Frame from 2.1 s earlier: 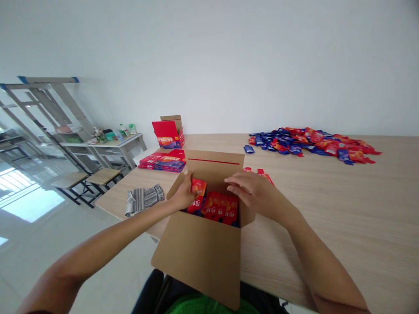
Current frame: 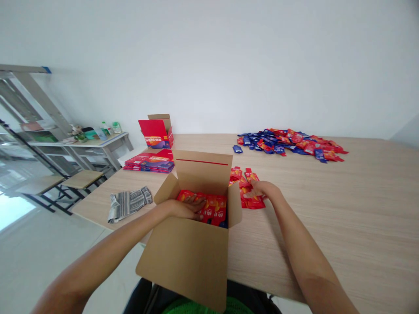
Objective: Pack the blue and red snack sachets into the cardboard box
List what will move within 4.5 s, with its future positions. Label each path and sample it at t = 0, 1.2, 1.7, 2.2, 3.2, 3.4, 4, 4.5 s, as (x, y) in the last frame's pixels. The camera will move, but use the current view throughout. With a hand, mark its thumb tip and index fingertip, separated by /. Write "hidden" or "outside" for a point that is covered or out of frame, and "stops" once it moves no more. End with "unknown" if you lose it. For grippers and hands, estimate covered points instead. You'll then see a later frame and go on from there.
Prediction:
red snack sachet: (250, 200) (263, 199) (255, 188) (236, 159) (215, 210) (216, 212) stops
red snack sachet: hidden (266, 200) (262, 196) (251, 187) (238, 180) (232, 183) (217, 192) (197, 207)
left hand: (203, 219)/(206, 205) (198, 204)/(198, 201) (206, 204)/(204, 191) (216, 184)/(213, 163) (217, 214)/(208, 211) (213, 215)/(209, 209) (218, 195)/(217, 189) (203, 211)/(198, 209)
right hand: (245, 200)/(248, 186) (251, 191)/(256, 181) unknown

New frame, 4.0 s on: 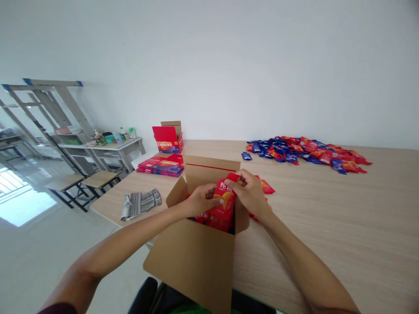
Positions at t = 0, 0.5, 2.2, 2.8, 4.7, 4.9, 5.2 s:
red snack sachet: (225, 196) (205, 210) (208, 211) (208, 215) stops
red snack sachet: (261, 211) (261, 211) hidden (267, 183) (196, 208) stops
red snack sachet: hidden hidden hidden hidden (250, 188) (248, 184) (259, 181)
left hand: (225, 199)/(225, 194) (210, 215)/(205, 212) (214, 226)/(220, 227) (201, 187)/(219, 193) (195, 208)/(195, 204) (195, 205)/(193, 208) (194, 208)/(192, 213)
right hand: (222, 180)/(232, 184) (246, 163)/(249, 162) unknown

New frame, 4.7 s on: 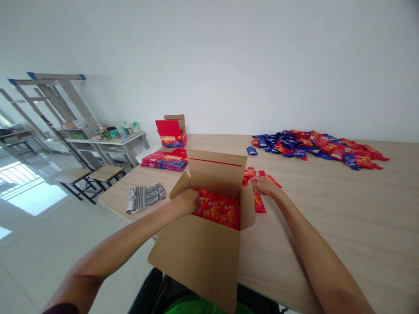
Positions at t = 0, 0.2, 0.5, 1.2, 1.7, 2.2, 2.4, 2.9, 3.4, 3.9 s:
red snack sachet: (255, 184) (253, 180) (265, 177) (217, 173) (200, 194) (204, 202) (203, 204) (200, 202) hidden hidden
left hand: (199, 203)/(199, 199) (199, 201)/(197, 203) (198, 204)/(196, 208) (214, 176)/(214, 176) (190, 194)/(196, 182) (199, 199)/(202, 195) (203, 210)/(210, 204) (200, 205)/(203, 206) (205, 205)/(207, 206) (203, 202)/(209, 199)
right hand: (248, 182)/(248, 184) (251, 175)/(250, 182) (263, 168)/(268, 175) (221, 191)/(220, 196) (216, 204)/(215, 204) (214, 213)/(216, 217) (218, 210)/(220, 216) (198, 257)/(194, 254) (190, 312)/(186, 300) (204, 220)/(199, 225)

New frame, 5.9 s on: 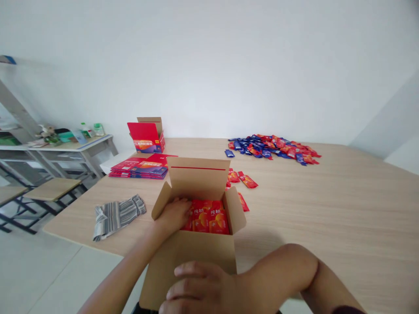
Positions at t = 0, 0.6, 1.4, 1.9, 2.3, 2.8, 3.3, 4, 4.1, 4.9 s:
red snack sachet: hidden hidden hidden hidden hidden hidden hidden (250, 159) (244, 161) (207, 203)
right hand: outside (230, 162)/(225, 164) unknown

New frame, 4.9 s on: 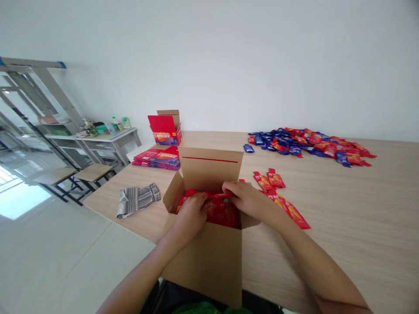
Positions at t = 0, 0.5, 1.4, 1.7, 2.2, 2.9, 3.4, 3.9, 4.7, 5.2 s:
red snack sachet: (217, 197) (223, 194) (226, 205) stops
red snack sachet: hidden hidden hidden hidden (242, 183) (232, 198) (196, 195) (194, 196) (198, 197) (199, 200)
red snack sachet: (263, 181) (263, 181) (263, 181) (263, 181) (263, 181) (263, 181) (263, 181) (263, 181) (259, 180) (269, 169)
left hand: (208, 203)/(214, 203) (227, 211)/(226, 209) (213, 209)/(213, 211) (214, 210)/(213, 209) (215, 207)/(219, 202) (219, 228)/(210, 180) (195, 183)/(194, 176) (201, 187)/(190, 184) (207, 199)/(203, 206) (205, 207)/(202, 200)
right hand: (233, 197)/(228, 200) (223, 190)/(222, 189) (254, 164)/(248, 168) (260, 180)/(259, 182) (241, 190)/(243, 183) (246, 188)/(233, 192) (231, 183)/(227, 175) (262, 167)/(261, 174) (258, 182)/(259, 181) (272, 166)/(268, 169)

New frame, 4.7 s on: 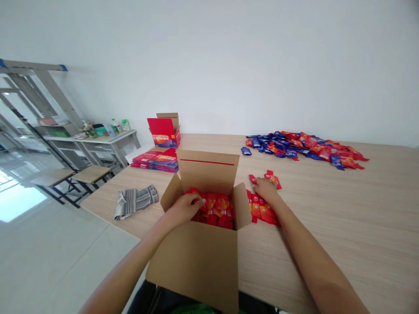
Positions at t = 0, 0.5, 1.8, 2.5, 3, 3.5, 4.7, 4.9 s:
red snack sachet: (255, 182) (265, 172) (190, 193) (202, 201) (200, 202) (200, 203) hidden hidden
red snack sachet: (274, 181) (274, 181) (274, 181) (271, 180) (269, 181) (275, 181) (253, 189) (259, 178)
left hand: (205, 201)/(200, 207) (202, 209)/(199, 202) (187, 192)/(193, 181) (203, 216)/(205, 202) (196, 207)/(198, 204) (190, 206)/(201, 199) (209, 214)/(201, 211) (208, 214)/(203, 214)
right hand: (254, 184)/(256, 183) (268, 168)/(265, 172) (225, 187)/(224, 178) (273, 178)/(274, 173) (268, 186)/(270, 182) (268, 179)/(272, 181) (252, 201)/(253, 192) (252, 186)/(256, 181)

